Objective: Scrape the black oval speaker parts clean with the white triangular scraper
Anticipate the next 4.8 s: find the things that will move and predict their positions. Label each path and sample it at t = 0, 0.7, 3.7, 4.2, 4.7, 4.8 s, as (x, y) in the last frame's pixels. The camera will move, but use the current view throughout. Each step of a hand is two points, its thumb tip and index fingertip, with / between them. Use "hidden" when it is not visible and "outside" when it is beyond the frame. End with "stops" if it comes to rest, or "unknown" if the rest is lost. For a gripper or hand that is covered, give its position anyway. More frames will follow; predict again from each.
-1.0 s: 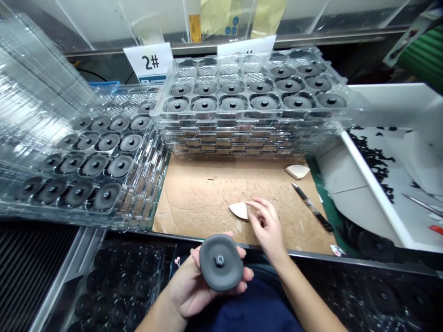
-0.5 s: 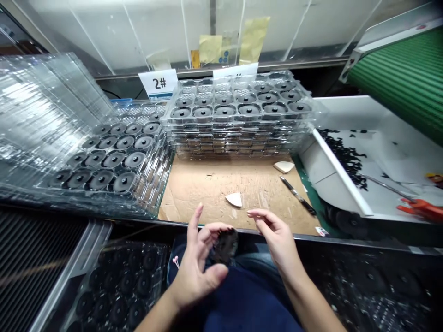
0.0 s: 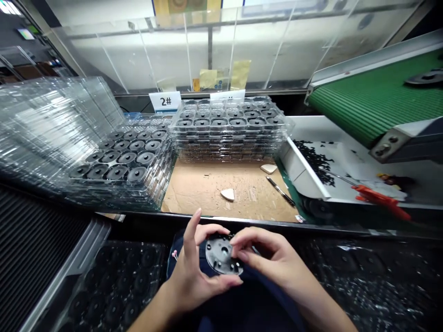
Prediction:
black oval speaker part: (223, 256) (216, 219) (152, 126) stops
black oval speaker part: hidden hidden (300, 129) (222, 196) (213, 201) (212, 201)
left hand: (235, 282)/(196, 212) (225, 237)/(208, 190) (224, 180)/(237, 178) (214, 186)/(229, 177) (206, 190)/(221, 181) (206, 190)/(221, 181)
right hand: (237, 253)/(233, 246) (222, 217)/(221, 214) (299, 136)/(295, 119) (232, 212)/(241, 182) (217, 215)/(219, 189) (217, 215)/(218, 189)

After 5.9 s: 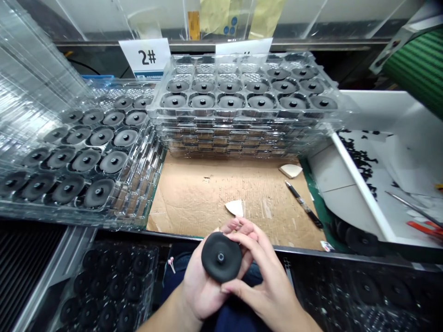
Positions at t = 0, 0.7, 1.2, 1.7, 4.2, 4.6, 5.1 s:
black oval speaker part: (221, 256) (225, 245) (198, 230) (207, 230) (225, 245) (215, 245) (223, 262)
white triangular scraper: (235, 207) (235, 207) (233, 206) (229, 229) hidden (232, 235) (216, 240)
left hand: (220, 230)/(237, 219) (212, 251)/(219, 223) (185, 233)/(194, 214) (197, 234)/(202, 212) (229, 261)/(229, 231) (207, 252)/(208, 219) (223, 253)/(223, 225)
right hand: (221, 281)/(229, 238) (225, 273)/(230, 233) (237, 210)/(234, 200) (233, 225)/(225, 220) (248, 267)/(218, 266) (239, 231)/(231, 227) (232, 250)/(213, 240)

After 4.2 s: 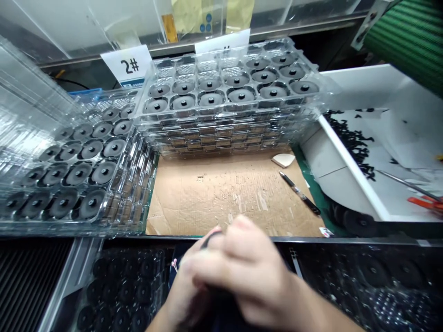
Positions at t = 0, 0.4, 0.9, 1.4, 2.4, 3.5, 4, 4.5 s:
black oval speaker part: (211, 242) (202, 243) (210, 258) (210, 254) (219, 242) (222, 246) (228, 261) (210, 229)
white triangular scraper: hidden (225, 231) (199, 238) (205, 226) (230, 234) (214, 221) (208, 244) (238, 211)
left hand: (212, 257)/(217, 227) (191, 250)/(197, 218) (207, 249)/(211, 222) (195, 260)/(210, 228) (206, 254)/(213, 221) (217, 240)/(221, 217) (213, 262)/(232, 229) (194, 236)/(211, 208)
right hand: (220, 260)/(196, 262) (232, 227)/(225, 223) (212, 245)/(195, 238) (232, 230)/(210, 232) (247, 242)/(224, 239) (224, 232)/(207, 224) (236, 242)/(213, 252) (243, 211)/(232, 207)

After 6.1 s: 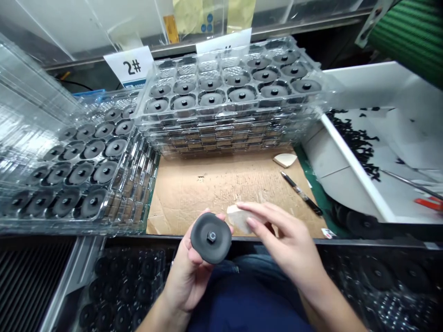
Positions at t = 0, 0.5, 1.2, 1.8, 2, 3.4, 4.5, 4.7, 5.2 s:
black oval speaker part: (211, 238) (206, 228) (197, 249) (216, 259) (212, 248) (212, 258) (214, 267) (209, 264) (216, 267)
white triangular scraper: (239, 219) (188, 237) (235, 240) (210, 242) (229, 276) (201, 230) (218, 230) (244, 225) (254, 235)
left hand: (197, 252)/(208, 214) (198, 252)/(209, 219) (180, 259)/(200, 223) (196, 266)/(213, 227) (202, 273)/(208, 222) (201, 258)/(222, 239) (200, 283)/(220, 234) (191, 285)/(213, 230) (209, 279)/(223, 234)
right hand: (242, 223)/(229, 212) (211, 247)/(193, 237) (240, 232)/(231, 225) (231, 243)/(209, 243) (244, 273)/(223, 257) (211, 246)/(198, 252) (237, 234)/(213, 237) (252, 223)/(240, 214) (257, 242)/(239, 230)

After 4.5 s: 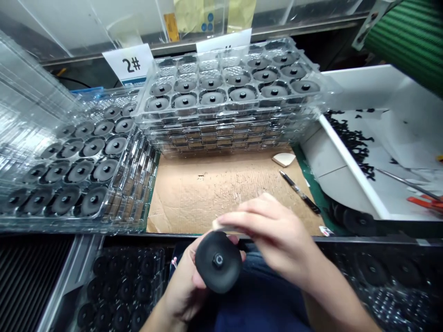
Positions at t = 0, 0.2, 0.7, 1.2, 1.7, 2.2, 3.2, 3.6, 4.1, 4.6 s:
black oval speaker part: (218, 262) (212, 259) (219, 263) (218, 250) (211, 235) (212, 235) (215, 235) (216, 229) (212, 231) (206, 240)
white triangular scraper: (221, 226) (246, 222) (257, 231) (203, 226) (246, 219) (196, 228) (219, 247) (223, 241) (243, 220) (206, 261)
left hand: (205, 277)/(222, 231) (195, 279)/(216, 227) (213, 274)/(225, 231) (205, 256)/(217, 220) (200, 248)/(210, 212) unknown
right hand: (240, 230)/(217, 233) (253, 220)/(242, 211) (260, 237)/(243, 226) (229, 234)/(209, 232) (247, 221)/(237, 211) (219, 239)/(200, 226) (250, 257)/(231, 241) (245, 247)/(227, 244) (243, 225)/(232, 209) (223, 251)/(204, 247)

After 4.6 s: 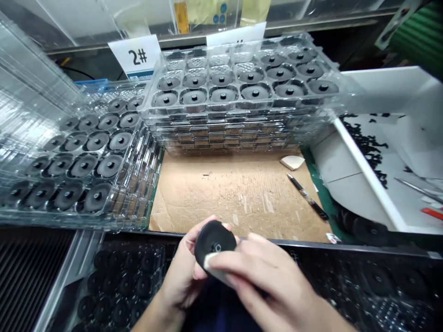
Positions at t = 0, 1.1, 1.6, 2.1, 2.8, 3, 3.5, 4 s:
black oval speaker part: (215, 245) hidden (185, 212) (176, 187) (204, 227) (209, 253) (208, 243) (236, 259)
white triangular scraper: (216, 268) (209, 223) (218, 211) (172, 194) (252, 209) (255, 206) (259, 199) (259, 199)
right hand: (234, 260)/(214, 254) (212, 228)/(196, 234) (221, 206)/(214, 204) (174, 188)/(159, 186) (253, 205)/(247, 201) (255, 211)/(252, 198) (268, 222)/(261, 214) (259, 218)/(263, 212)

